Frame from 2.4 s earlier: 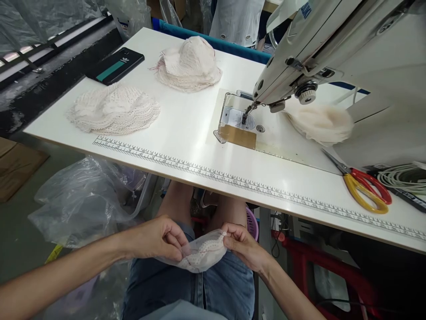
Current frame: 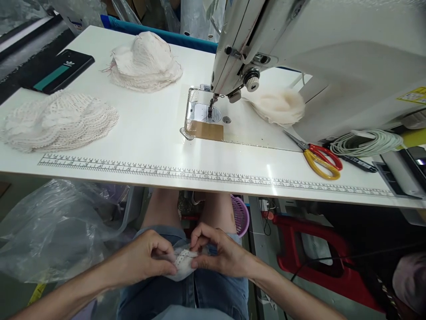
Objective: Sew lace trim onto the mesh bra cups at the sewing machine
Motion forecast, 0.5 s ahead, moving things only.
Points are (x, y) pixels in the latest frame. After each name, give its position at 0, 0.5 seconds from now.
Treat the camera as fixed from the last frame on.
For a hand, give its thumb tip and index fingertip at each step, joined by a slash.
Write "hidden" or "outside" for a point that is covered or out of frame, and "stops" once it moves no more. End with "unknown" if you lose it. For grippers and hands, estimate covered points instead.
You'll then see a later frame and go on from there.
left hand: (178, 271)/(171, 278) (185, 271)/(167, 269)

